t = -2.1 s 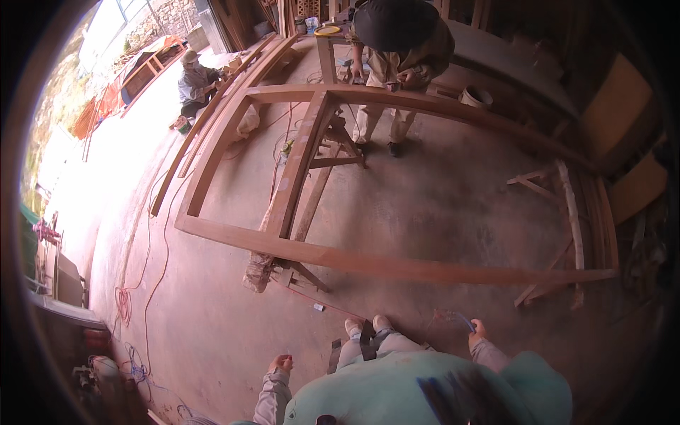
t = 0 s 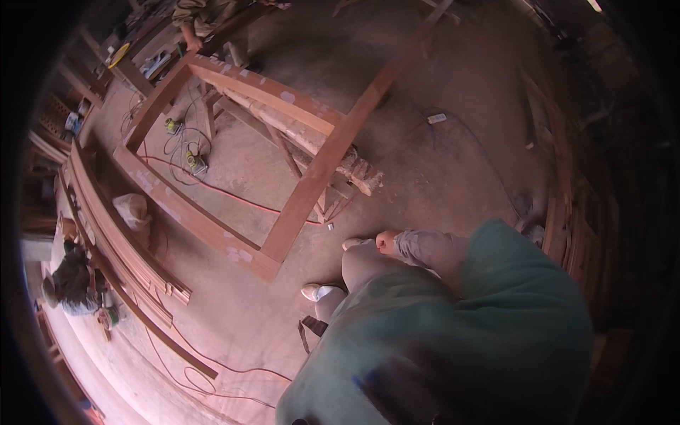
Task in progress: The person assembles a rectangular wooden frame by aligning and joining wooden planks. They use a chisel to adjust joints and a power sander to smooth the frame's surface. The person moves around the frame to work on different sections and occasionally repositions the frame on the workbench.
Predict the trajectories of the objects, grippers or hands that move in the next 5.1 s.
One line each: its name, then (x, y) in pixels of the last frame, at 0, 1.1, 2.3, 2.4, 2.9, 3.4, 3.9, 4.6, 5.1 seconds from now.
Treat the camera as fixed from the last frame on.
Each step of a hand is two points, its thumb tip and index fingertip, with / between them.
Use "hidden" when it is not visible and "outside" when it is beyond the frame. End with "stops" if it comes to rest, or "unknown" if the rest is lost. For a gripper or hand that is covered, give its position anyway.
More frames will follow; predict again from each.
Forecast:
green power sander with black cord: (195, 163) (195, 163) (195, 163) (195, 163) (195, 163) (195, 163) (210, 168) (194, 175) (136, 161)
left hand: (270, 393)/(269, 391) (302, 362)/(302, 359) (150, 306)/(155, 305) (143, 293)/(148, 291) (116, 276)/(122, 277) (123, 255)/(128, 258) (122, 238)/(127, 241) (117, 226)/(123, 232) (104, 208)/(113, 213)
right hand: (377, 248)/(378, 246) (355, 249)/(357, 246) (124, 241)/(126, 237) (119, 234)/(120, 230) (113, 186)/(115, 186) (169, 171)/(172, 171) (207, 161)/(215, 153) (192, 158)/(198, 160) (141, 138)/(145, 146)

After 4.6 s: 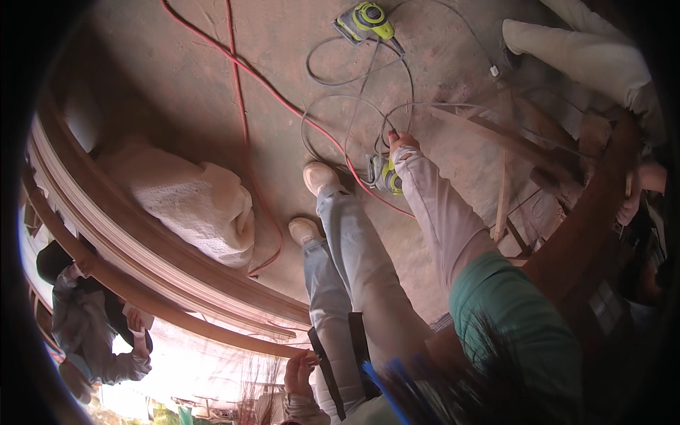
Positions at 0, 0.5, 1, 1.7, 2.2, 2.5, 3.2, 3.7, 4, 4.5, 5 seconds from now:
green power sander with black cord: (387, 174) (321, 193) outside hidden hidden hidden hidden outside outside hidden outside
red extension cord: (287, 104) (287, 104) (287, 104) (265, 66) (259, 111) (263, 178) (264, 130) (286, 138) (292, 156) (339, 213) (397, 277)
left hand: (302, 360)/(305, 353) (305, 391)/(307, 365) outside outside outside unknown
right hand: (390, 133)/(396, 140) (382, 125)/(370, 149) unknown

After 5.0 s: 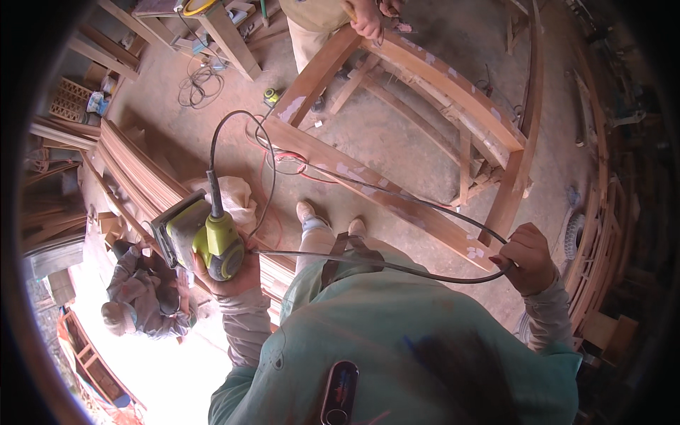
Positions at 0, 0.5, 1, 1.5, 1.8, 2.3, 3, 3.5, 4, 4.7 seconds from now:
green power sander with black cord: (204, 238) (226, 237) (165, 256) (129, 294) (147, 277) (164, 265) (129, 289) (107, 313) (114, 308) (89, 308)
red extension cord: (289, 161) (273, 157) (273, 157) (268, 158) (250, 142) (280, 157) stops
left hand: (189, 257)/(210, 223) (210, 255)/(237, 230) (153, 276)/(176, 247) (122, 306)/(131, 277) (138, 295)/(156, 273) (152, 291)/(170, 262) (107, 295)/(118, 258) (116, 339)/(113, 312) (123, 334)/(120, 309) (92, 325)/(91, 302)
right hand: (488, 260)/(506, 258) (283, 296)/(276, 294) (271, 229)/(259, 207) (290, 203)/(297, 198) (210, 253)/(218, 246) (212, 291)/(214, 277) (249, 217)/(255, 208) (221, 193)/(232, 188) (241, 214)/(251, 208) (378, 238)/(386, 238)

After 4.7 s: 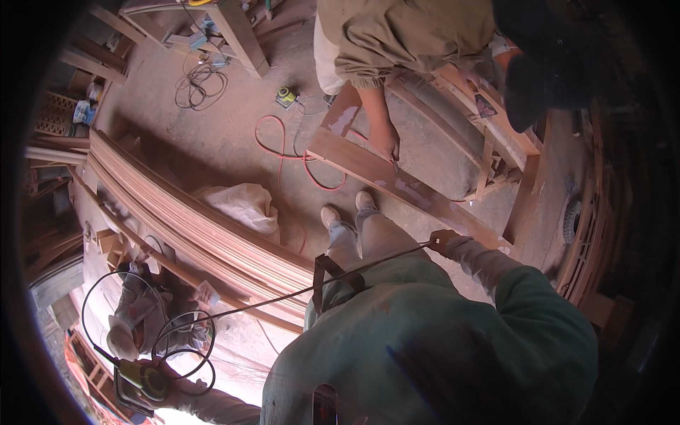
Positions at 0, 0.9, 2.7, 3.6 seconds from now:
green power sander with black cord: (140, 382) (278, 333) (561, 213) (569, 147)
left hand: (139, 392)/(127, 361) (225, 331)/(232, 281) (576, 236)/(575, 223) (572, 151)/(566, 152)
right hand: (427, 248)/(432, 245) (507, 313)/(505, 311) (575, 281)/(574, 281) (574, 149)/(575, 150)

